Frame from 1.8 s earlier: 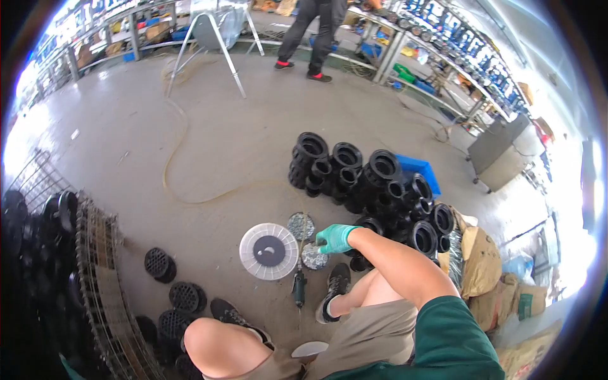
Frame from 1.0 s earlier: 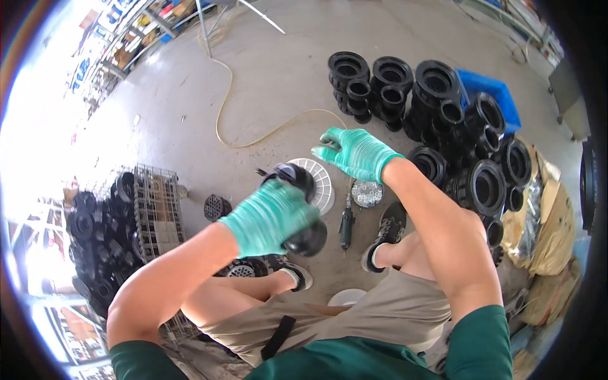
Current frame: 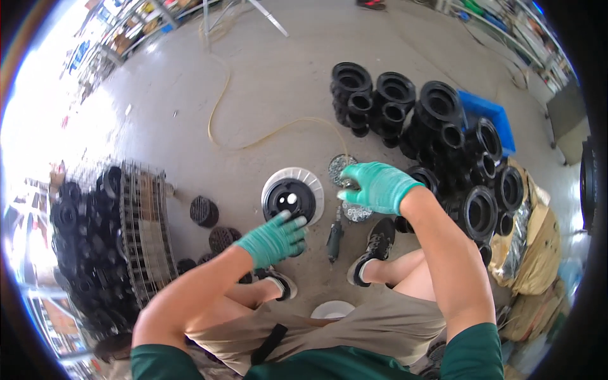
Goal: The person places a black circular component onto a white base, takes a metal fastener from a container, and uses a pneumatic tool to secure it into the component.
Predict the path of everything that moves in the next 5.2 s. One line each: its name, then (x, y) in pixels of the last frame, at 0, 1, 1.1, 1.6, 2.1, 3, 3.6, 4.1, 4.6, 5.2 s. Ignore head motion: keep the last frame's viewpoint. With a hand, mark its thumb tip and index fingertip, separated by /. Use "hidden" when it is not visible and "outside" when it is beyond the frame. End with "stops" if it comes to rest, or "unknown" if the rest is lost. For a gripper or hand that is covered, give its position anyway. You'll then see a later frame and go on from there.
black plastic housing with side spout: (290, 204) (276, 225) stops
black perforated round cover: hidden (230, 316) (230, 316) (230, 316) (234, 311) (250, 190) (275, 200) (280, 200) (281, 201) (286, 201)
left hand: (287, 250)/(299, 244) (236, 317)/(232, 313) (238, 327)/(233, 323) (271, 315)/(267, 297) (252, 308)/(230, 291) (272, 215)/(243, 144) (280, 225)/(270, 182) (276, 217)/(278, 182) (281, 201)/(279, 187) (278, 199)/(284, 191)
right hand: (345, 193)/(349, 176) (364, 188)/(363, 179) (364, 187)/(362, 178) (371, 193)/(371, 184) (366, 202)/(367, 190) (282, 226)/(277, 140) (296, 227)/(283, 177) (306, 230)/(296, 194) (311, 225)/(300, 196) (311, 227)/(306, 195)

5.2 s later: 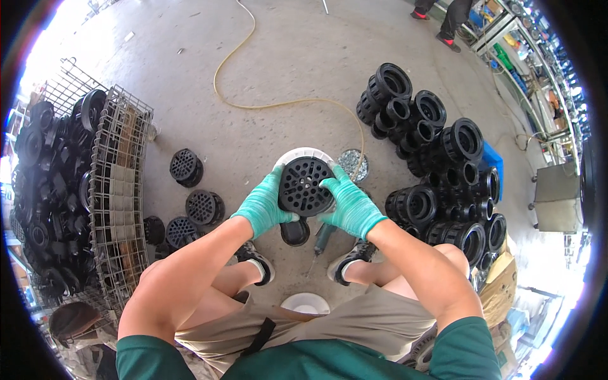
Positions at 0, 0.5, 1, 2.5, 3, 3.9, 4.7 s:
left hand: (292, 181)/(295, 172) (293, 177)/(294, 169) (292, 178)/(295, 170) (299, 235)/(306, 201) (309, 237)/(317, 204) (344, 172)/(370, 187) (350, 214)/(365, 215)
right hand: (322, 220)/(324, 184) (325, 217)/(321, 179) (323, 216)/(321, 180) (360, 178)/(358, 170) (355, 177)/(356, 173) (379, 203)/(372, 189) (357, 242)/(360, 215)

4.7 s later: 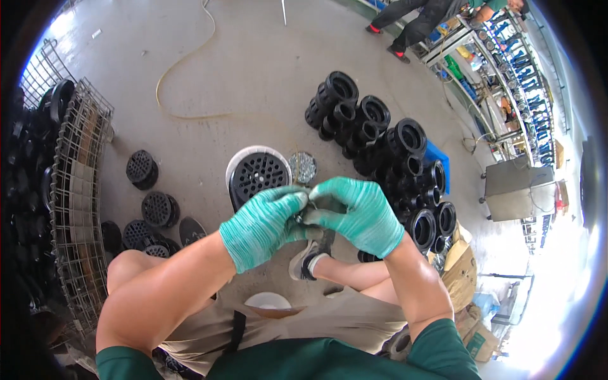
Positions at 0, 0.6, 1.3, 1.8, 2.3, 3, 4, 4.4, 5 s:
left hand: (306, 191)/(319, 194) (264, 154)/(270, 152) (261, 132)/(257, 137) (290, 149)/(287, 150) (295, 175)/(304, 188) (280, 174)/(298, 180) (280, 173)/(286, 178) (275, 175)/(284, 174) (276, 188)/(278, 181)
right hand: (314, 216)/(314, 192) (306, 211)/(305, 200) (306, 206)/(306, 202) (321, 197)/(319, 195) (346, 179)/(339, 174) (312, 177)/(307, 167) (293, 179)/(294, 168) (294, 183)/(293, 170) (290, 186)/(293, 176)

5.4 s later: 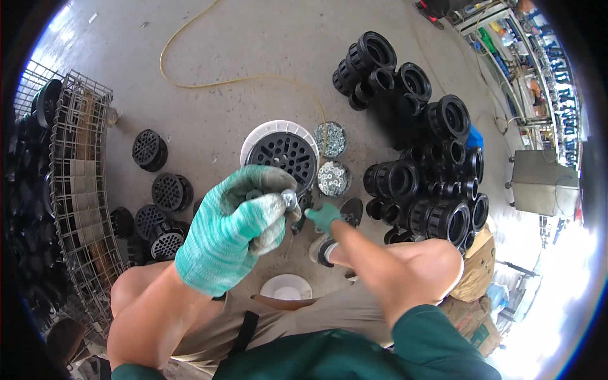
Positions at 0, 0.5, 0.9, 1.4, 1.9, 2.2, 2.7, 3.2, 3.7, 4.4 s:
green pneumatic screwdriver with air hose: (302, 214) (312, 197) (512, 210) (513, 160) (508, 174) (479, 157) (463, 121) (462, 117) (451, 112) (411, 107)
small silver bolt with washer: (290, 199) (258, 196) (306, 183) (293, 174) (286, 167) (283, 167) (287, 166) (292, 157) (305, 164) (310, 157)
left hand: (285, 199)/(291, 184) (266, 187)/(268, 176) (308, 200)/(312, 182) (296, 184)/(299, 173) (286, 179)/(290, 165) (285, 177)/(285, 164) (291, 169)/(287, 159) (299, 168)/(294, 151) (309, 177)/(303, 160) (309, 167)/(305, 153)
right hand: (309, 208)/(319, 206) (305, 197)/(312, 196) (463, 174)/(439, 140) (452, 108)/(453, 74) (389, 127)/(408, 82) (379, 145)/(402, 104) (375, 148)/(401, 108) (414, 111)/(425, 91) (424, 117)/(430, 91) (394, 117)/(406, 87)

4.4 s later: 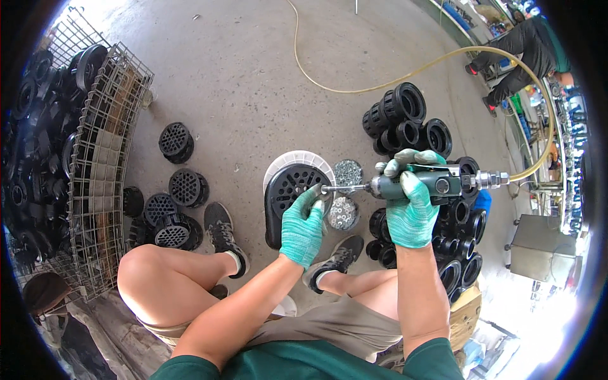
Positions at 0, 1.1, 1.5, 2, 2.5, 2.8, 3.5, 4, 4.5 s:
green pneumatic screwdriver with air hose: (420, 183) (399, 162) (381, 161) (370, 166) (364, 161) (369, 151) (418, 209) (360, 228) (340, 210)
small silver bolt with washer: (324, 189) (322, 182) (319, 180) (313, 174) stops
left hand: (323, 201)/(321, 187) (318, 187)/(316, 175) (315, 188)/(315, 175) (293, 183)/(300, 175) (293, 181)/(300, 173) (289, 180)/(298, 175) (304, 221)/(317, 205) (317, 196)/(325, 185) (320, 202)/(323, 192)
right hand: (407, 178)/(424, 153) (384, 158)/(399, 135) (358, 162)/(378, 136) (335, 165)/(354, 138) (331, 162)/(344, 139) (340, 152)/(354, 125) (397, 212)/(403, 190) (344, 242)/(354, 206) (326, 225)/(336, 195)

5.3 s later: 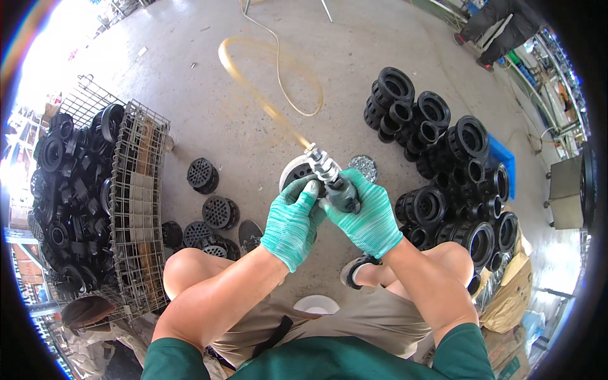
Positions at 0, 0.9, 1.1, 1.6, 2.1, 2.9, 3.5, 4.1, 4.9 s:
green pneumatic screwdriver with air hose: (341, 194) (361, 184) (362, 186) (359, 188) (365, 184) (426, 144) (420, 142) (422, 141) (384, 151)
small silver bolt with washer: hidden (329, 192) (330, 194) (327, 196) (326, 201) (319, 212) (311, 202) (319, 199) (322, 201)
left hand: (314, 184)/(317, 177) (326, 200)/(331, 189) (328, 201)/(332, 190) (324, 199)/(326, 193) (326, 203)/(325, 200) (319, 211)/(323, 213) (311, 201)/(313, 203) (319, 203)/(317, 196) (319, 206)/(317, 196)
right hand: (327, 208)/(331, 181) (337, 193)/(341, 178) (338, 193)/(343, 184) (335, 195)/(337, 185) (343, 185)/(346, 174) (428, 120)/(425, 117) (426, 115)/(417, 116) (424, 114)/(416, 116) (361, 145)/(369, 134)

